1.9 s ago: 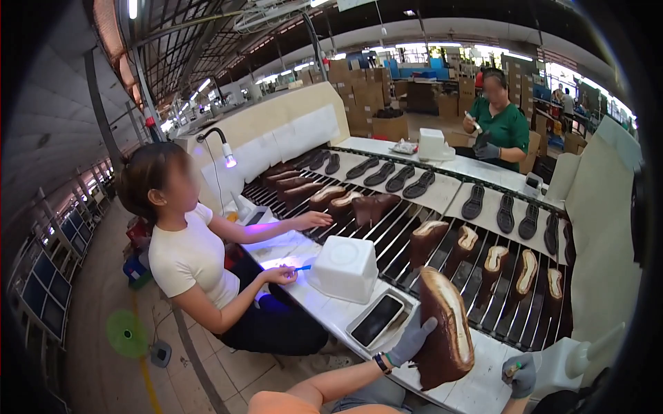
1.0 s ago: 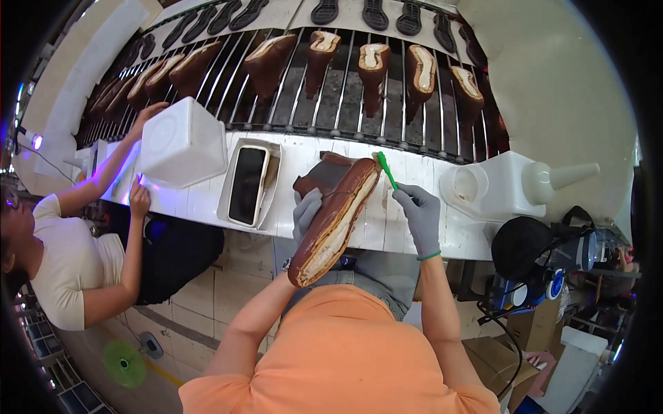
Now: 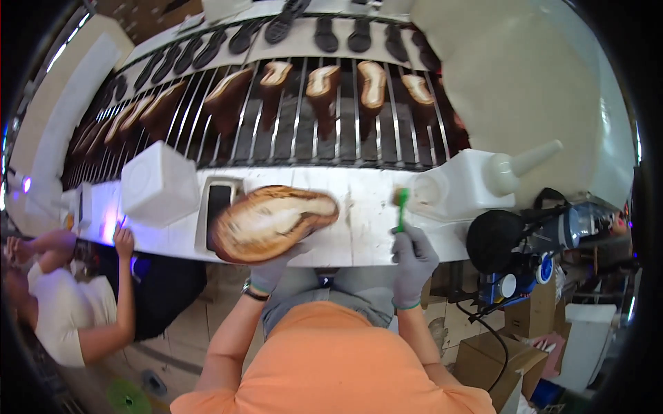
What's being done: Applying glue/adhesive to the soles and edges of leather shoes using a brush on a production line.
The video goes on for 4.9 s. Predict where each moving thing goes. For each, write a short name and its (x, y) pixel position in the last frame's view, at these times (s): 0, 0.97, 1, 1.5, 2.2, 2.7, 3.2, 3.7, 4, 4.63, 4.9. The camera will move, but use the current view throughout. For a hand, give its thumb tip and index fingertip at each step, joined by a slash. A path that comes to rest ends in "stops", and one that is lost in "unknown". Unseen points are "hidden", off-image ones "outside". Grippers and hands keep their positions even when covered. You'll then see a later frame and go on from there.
brown leather ankle boot: (273, 224) (324, 217) (324, 217) (300, 196) (220, 131) (188, 86) (182, 108) stops
brown leather ankle boot: (273, 88) (273, 88) (273, 88) (273, 88) (273, 88) (273, 88) (273, 88) (265, 80) (265, 98) (340, 210) (350, 213)
green glue brush: (401, 211) (431, 216) (431, 214) (435, 226) (435, 226) (435, 226) (435, 226) (435, 226) (435, 226) (439, 214) (438, 204)
left hand: (307, 243)/(280, 203) (322, 285)/(298, 221) (338, 278)/(317, 222) (296, 235)/(274, 195) (206, 160)/(203, 162) (189, 97)/(172, 90) (170, 115)/(152, 130) (268, 87)/(245, 78) (246, 117)/(217, 105) (376, 262)/(379, 236) (365, 216)/(326, 184)
right hand: (397, 239)/(397, 225) (419, 235)/(440, 224) (405, 232)/(428, 219) (457, 360)/(502, 373) (345, 218)/(346, 204) (358, 246)/(360, 238) (359, 248)/(361, 240) (358, 242)/(360, 231) (372, 241)/(377, 231) (437, 228)/(442, 223) (442, 218)/(447, 216)

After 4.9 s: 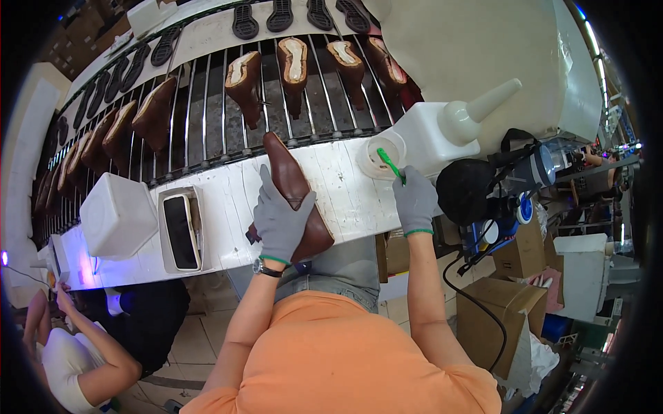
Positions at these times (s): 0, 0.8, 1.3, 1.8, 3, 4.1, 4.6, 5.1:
brown leather ankle boot: (294, 197) (245, 228) (294, 237) (292, 236) (291, 233) (287, 230) (284, 246) (270, 205)
green glue brush: (391, 166) (393, 171) (318, 240) (315, 238) (313, 212) (307, 203) (288, 263) (253, 190)
left hand: (313, 195)/(265, 172) (283, 226)/(255, 204) (287, 235)/(270, 215) (307, 237)/(272, 231) (307, 234)/(274, 228) (309, 227)/(269, 202) (301, 260)/(278, 207) (272, 249)/(285, 193)
right hand: (399, 178)/(404, 175) (403, 177)/(393, 178) (340, 251)/(331, 234) (336, 252)/(329, 237) (337, 225)/(332, 220) (335, 222)/(329, 210) (326, 270)/(313, 252) (305, 187)/(290, 172)

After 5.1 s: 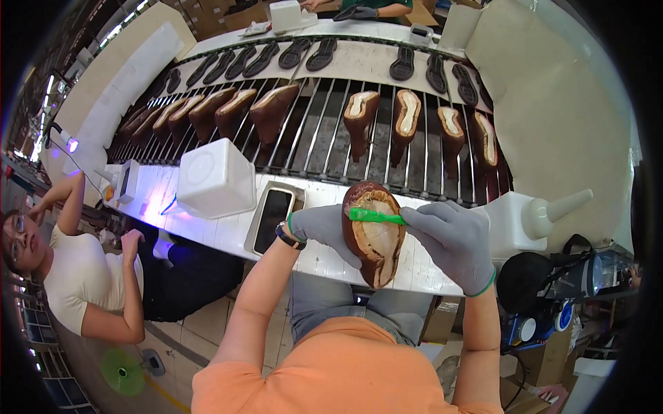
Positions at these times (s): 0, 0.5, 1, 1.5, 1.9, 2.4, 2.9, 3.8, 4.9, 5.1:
brown leather ankle boot: (373, 234) (374, 219) (385, 217) (374, 233) stops
green glue brush: (377, 216) (381, 189) (453, 251) (448, 256) (452, 254) (454, 252) (455, 253) (450, 253) (453, 252) (455, 251)
left hand: (358, 270)/(385, 230) (355, 244)/(374, 221) (388, 212)/(396, 193) (384, 214)/(374, 199) (382, 211)/(374, 200) (385, 213)/(376, 199) (385, 214)/(377, 199) (383, 214)/(375, 199) (376, 207)/(369, 213) (377, 208)/(370, 215)
right hand: (413, 231)/(408, 215) (413, 199)/(409, 186) (450, 265)/(442, 259) (446, 265)/(438, 260) (450, 263)/(442, 256) (454, 262)/(444, 256) (455, 262)/(444, 258) (451, 264)/(440, 257) (453, 266)/(445, 254) (455, 264)/(446, 252)

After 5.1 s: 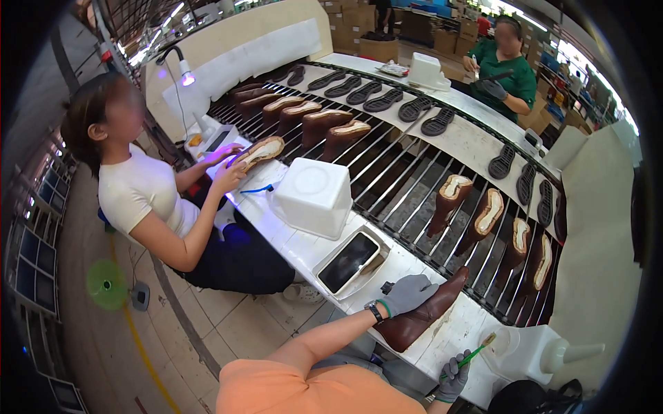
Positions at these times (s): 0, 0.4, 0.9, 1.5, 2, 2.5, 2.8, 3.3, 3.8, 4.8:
brown leather ankle boot: (423, 314) (423, 314) (418, 314) (426, 313) (407, 321) (406, 325) stops
green glue brush: (474, 353) (476, 353) (506, 371) (497, 364) (495, 364) (496, 365) (496, 365) (499, 365) stops
left hand: (434, 288)/(425, 291) (438, 289)/(429, 290) (442, 314)/(424, 300) (424, 286)/(440, 292) (406, 314)/(422, 303) (401, 300)/(422, 310) (398, 296)/(421, 310) (399, 305)/(418, 313) (399, 300)/(421, 308) (394, 307)/(414, 304)
right hand: (468, 363)/(466, 350) (468, 357)/(465, 351) (492, 378)/(494, 370) (489, 379)/(490, 373) (488, 379)/(492, 377) (489, 380)/(492, 379) (489, 381)/(492, 379) (492, 380)/(495, 379) (493, 379)/(493, 380) (495, 381)/(499, 381)

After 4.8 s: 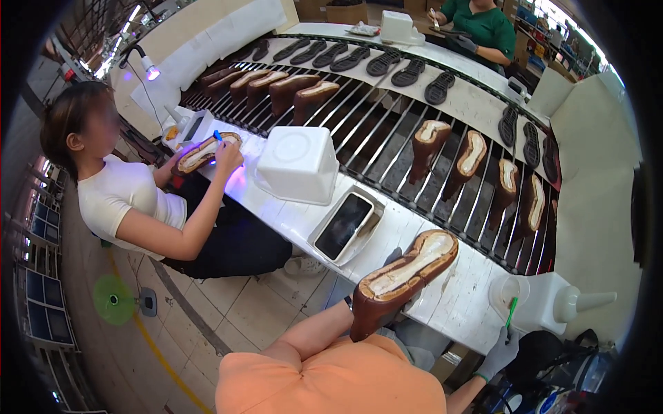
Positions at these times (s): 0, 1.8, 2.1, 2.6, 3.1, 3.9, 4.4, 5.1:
brown leather ankle boot: (402, 279) (388, 268) (386, 265) (416, 279) (420, 277) (426, 281) (422, 274) (416, 268)
green glue brush: (511, 314) (502, 296) (498, 296) (478, 284) (443, 295) (470, 227) (453, 266) (441, 303)
left hand: (391, 262)/(411, 257) (378, 247)/(407, 267) (380, 250)/(400, 259) (413, 254)/(422, 258) (421, 253)/(424, 247) (430, 288)/(427, 251) (424, 260)/(427, 252) (420, 238)/(425, 240)
right hand: (505, 329)/(509, 328) (499, 310)/(502, 313) (497, 311)/(501, 310) (478, 304)/(478, 296) (456, 312)/(458, 297) (481, 251)/(483, 238) (471, 281)/(469, 267) (459, 310)/(456, 299)

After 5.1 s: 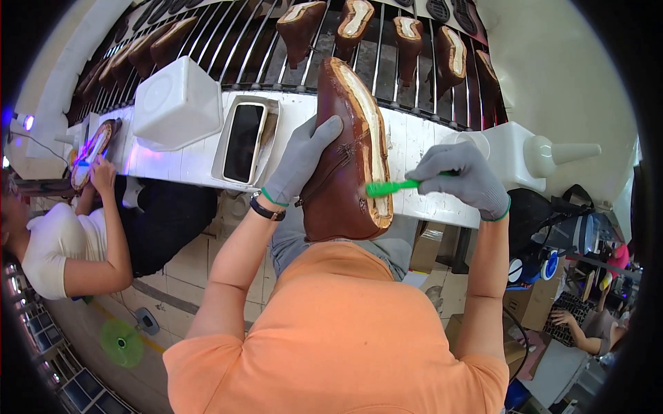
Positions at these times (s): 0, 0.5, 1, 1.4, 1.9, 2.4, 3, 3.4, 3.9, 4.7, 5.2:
brown leather ankle boot: (347, 155) (358, 193) (359, 222) (357, 218) (360, 221) (352, 179) (357, 143) (404, 138) (335, 70) (235, 31) (221, 31)
green glue brush: (394, 187) (405, 209) (404, 192) (384, 170) (403, 194) (365, 137) (463, 151) (457, 132) (440, 104) (396, 186) (396, 142)
left hand: (336, 118)/(347, 120) (367, 137)/(385, 156) (425, 240)/(420, 217) (412, 241)/(413, 223) (397, 257)/(403, 244) (408, 187)/(397, 176) (349, 97)/(373, 101) (405, 127)/(369, 83) (344, 125)/(317, 99) (234, 56)/(211, 54) (378, 136)/(364, 111)
right hand: (421, 190)/(412, 177) (432, 206)/(420, 189) (429, 190)/(414, 173) (413, 175)/(402, 158) (427, 182)/(412, 171) (403, 141)/(391, 122) (450, 137)/(432, 120) (415, 138)/(405, 128) (429, 87)/(415, 63) (386, 180)/(373, 172) (385, 134)/(376, 118)

